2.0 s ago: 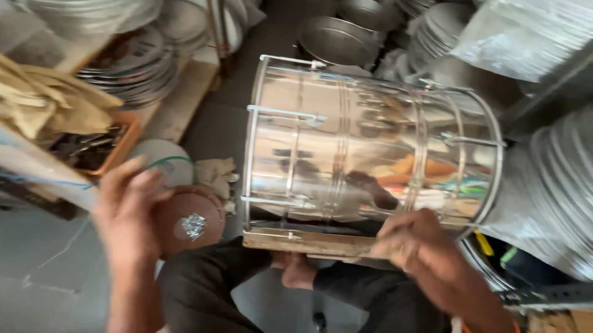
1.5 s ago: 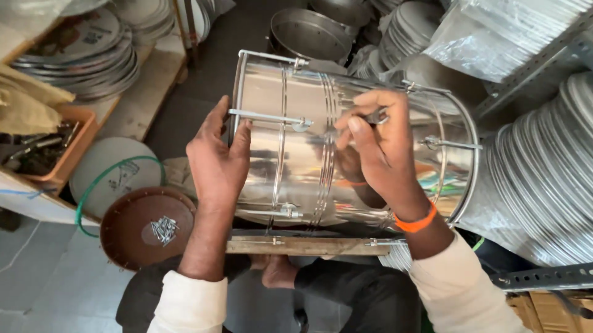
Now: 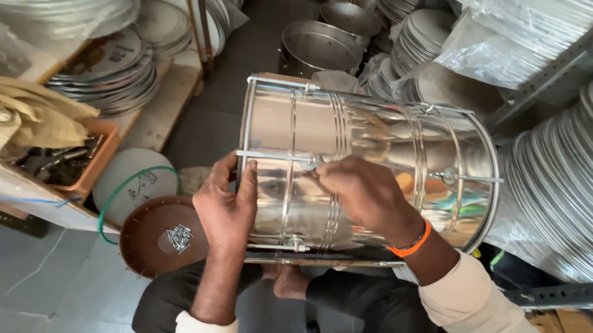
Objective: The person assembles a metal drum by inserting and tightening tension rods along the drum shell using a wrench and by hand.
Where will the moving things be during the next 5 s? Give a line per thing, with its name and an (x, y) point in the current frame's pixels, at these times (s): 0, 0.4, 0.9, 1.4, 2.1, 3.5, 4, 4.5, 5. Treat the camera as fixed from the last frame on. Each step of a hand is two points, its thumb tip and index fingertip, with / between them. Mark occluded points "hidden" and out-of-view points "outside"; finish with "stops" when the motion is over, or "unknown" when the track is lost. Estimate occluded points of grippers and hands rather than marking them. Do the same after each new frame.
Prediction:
shiny steel drum with tension rods: (366, 171) (369, 171) (366, 170) (374, 173) (370, 170) (374, 179) (364, 169) (383, 182) (356, 176)
small steel wrench: (321, 166) (330, 130) (320, 170) (327, 126) (318, 184) hidden (483, 217) (528, 235) (382, 172)
left hand: (251, 164)/(237, 153) (250, 165)/(239, 153) (249, 165)/(237, 153) (252, 163)/(237, 151) (250, 164)/(237, 153) (243, 241)/(230, 227) (245, 238)/(229, 220) (254, 180)/(230, 151) (253, 177)/(237, 147)
right hand: (320, 185)/(325, 176) (330, 113)/(325, 111) (328, 185)/(325, 178) (328, 103)/(321, 100) (316, 199)/(310, 197) (495, 230)/(487, 240) (475, 207)/(468, 215) (530, 225)/(511, 212) (384, 167)/(390, 152)

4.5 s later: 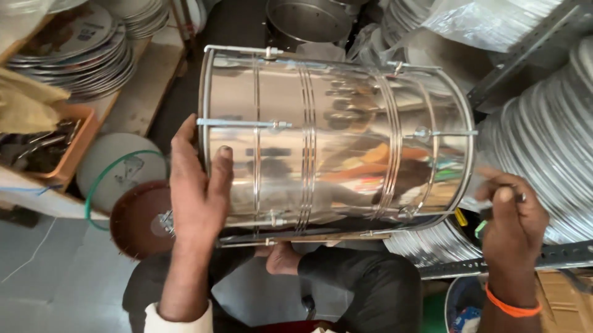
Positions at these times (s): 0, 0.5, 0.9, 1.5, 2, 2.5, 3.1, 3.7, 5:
shiny steel drum with tension rods: (334, 143) (324, 142) (322, 137) (325, 141) (323, 137) (322, 138) (327, 139) (328, 141) (339, 150)
small steel wrench: (500, 200) (346, 139) (302, 137) (297, 96) (283, 160) (312, 104) (299, 121) (311, 137) hidden
left hand: (216, 154)/(187, 123) (215, 150)/(196, 119) (217, 153)/(198, 121) (212, 155)/(193, 125) (213, 151)/(194, 124) (211, 156)/(193, 128) (216, 153)/(197, 125) (215, 150)/(197, 123) (213, 182)/(198, 156)
right hand: (502, 190)/(484, 178) (347, 133)/(354, 117) (297, 147)/(301, 135) (296, 69)/(291, 62) (273, 182)/(270, 183) (308, 101)/(309, 92) (291, 110)/(287, 107) (308, 142)/(311, 131) (502, 105)/(504, 111)

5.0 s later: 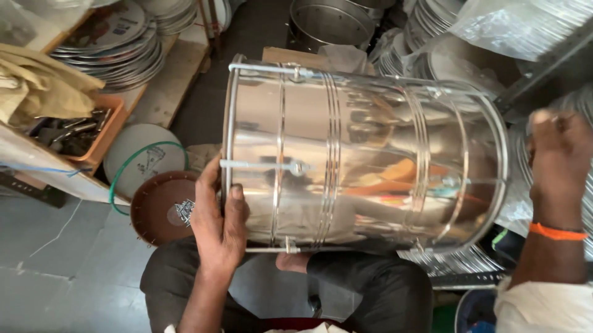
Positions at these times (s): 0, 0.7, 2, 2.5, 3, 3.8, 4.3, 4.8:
shiny steel drum with tension rods: (363, 159) (368, 161) (357, 130) (350, 141) (344, 138) (346, 145) (347, 141) (346, 147)
small steel wrench: hidden (527, 144) (544, 159) (405, 144) (330, 141) (322, 89) (307, 150) (330, 93)
left hand: (236, 185)/(222, 158) (232, 202)/(223, 175) (237, 131)/(222, 108) (233, 139)/(220, 115) (238, 147)/(222, 119) (235, 149)/(219, 123) stops
right hand: (537, 119)/(539, 125) (507, 146)/(510, 156) (537, 157)/(517, 159) (416, 131)/(426, 110) (326, 144)/(331, 138) (321, 70)/(319, 66) (303, 163)/(298, 165) (328, 83)/(326, 82)

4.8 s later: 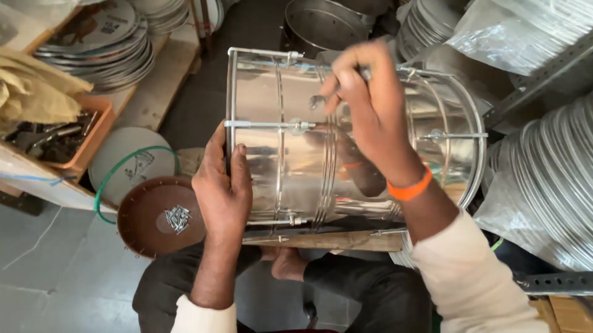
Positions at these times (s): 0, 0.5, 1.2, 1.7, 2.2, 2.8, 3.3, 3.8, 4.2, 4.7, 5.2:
shiny steel drum with tension rods: (352, 143) (355, 142) (358, 155) (367, 162) (355, 148) (367, 150) (359, 140) (354, 137) (355, 139) (355, 141) (360, 141)
small steel wrench: (339, 88) (312, 135) (445, 194) (505, 220) (480, 205) (531, 212) (383, 134) (309, 133) (310, 89) (327, 121) (322, 115)
left hand: (237, 145)/(222, 122) (239, 143)/(224, 119) (236, 185)/(220, 160) (237, 238)/(224, 211) (236, 230)/(229, 213) (244, 137)/(223, 102) (238, 136)/(224, 108) stops
right hand: (337, 78)/(335, 77) (309, 137)/(311, 129) (562, 126)/(556, 111) (496, 208)/(495, 215) (468, 196)/(471, 197) (536, 194)/(521, 190) (388, 126)/(397, 111) (305, 151)/(306, 145) (303, 62)/(295, 60) (323, 120)/(325, 112) (307, 110)/(312, 105)

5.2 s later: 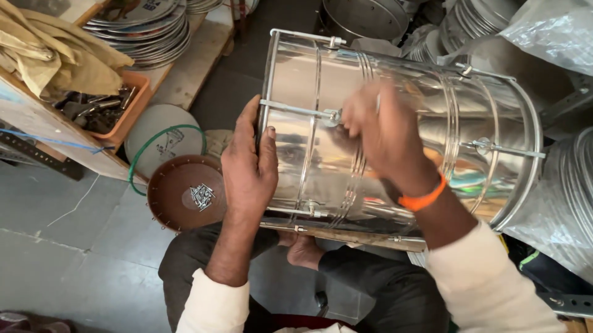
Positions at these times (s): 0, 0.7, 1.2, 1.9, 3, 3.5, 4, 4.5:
shiny steel drum with tension rods: (394, 141) (390, 147) (393, 146) (398, 145) (398, 167) (382, 181) (380, 150) (394, 146)
small steel wrench: (357, 111) (392, 92) (343, 126) (341, 128) hidden hidden hidden hidden
left hand: (267, 130)/(253, 99) (269, 129)/(255, 100) (269, 129)/(254, 99) (270, 129)/(254, 99) (257, 224)/(237, 193) (234, 233)/(228, 210) (254, 207)/(252, 182) (245, 170)/(238, 138)
right hand: (343, 105)/(347, 101) (403, 70)/(394, 70) (337, 141)/(343, 137) (327, 167)/(332, 150) unknown

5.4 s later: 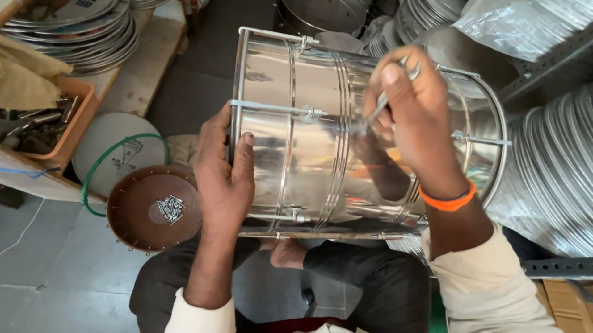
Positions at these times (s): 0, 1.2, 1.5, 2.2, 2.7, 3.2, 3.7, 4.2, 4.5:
shiny steel drum with tension rods: (366, 137) (363, 141) (361, 140) (358, 156) (359, 140) (360, 142) (344, 145) (348, 170) (358, 155)
small steel wrench: (385, 100) (325, 79) (360, 95) (378, 85) (323, 133) (322, 75) (587, 156) hidden hidden
left hand: (247, 134)/(232, 104) (249, 123)/(236, 96) (249, 124)/(235, 99) (245, 135)/(233, 108) (244, 126)/(232, 105) (243, 124)/(231, 100) (231, 130)/(227, 109) (245, 208)/(232, 184) (232, 190)/(217, 166)
right hand: (383, 75)/(377, 84) (323, 41)/(317, 48) (361, 91)/(361, 84) (389, 52)/(384, 56) (313, 156)/(317, 151) (319, 44)/(312, 48) (585, 137)/(577, 137) (494, 246)/(488, 237) (481, 240)/(475, 239)

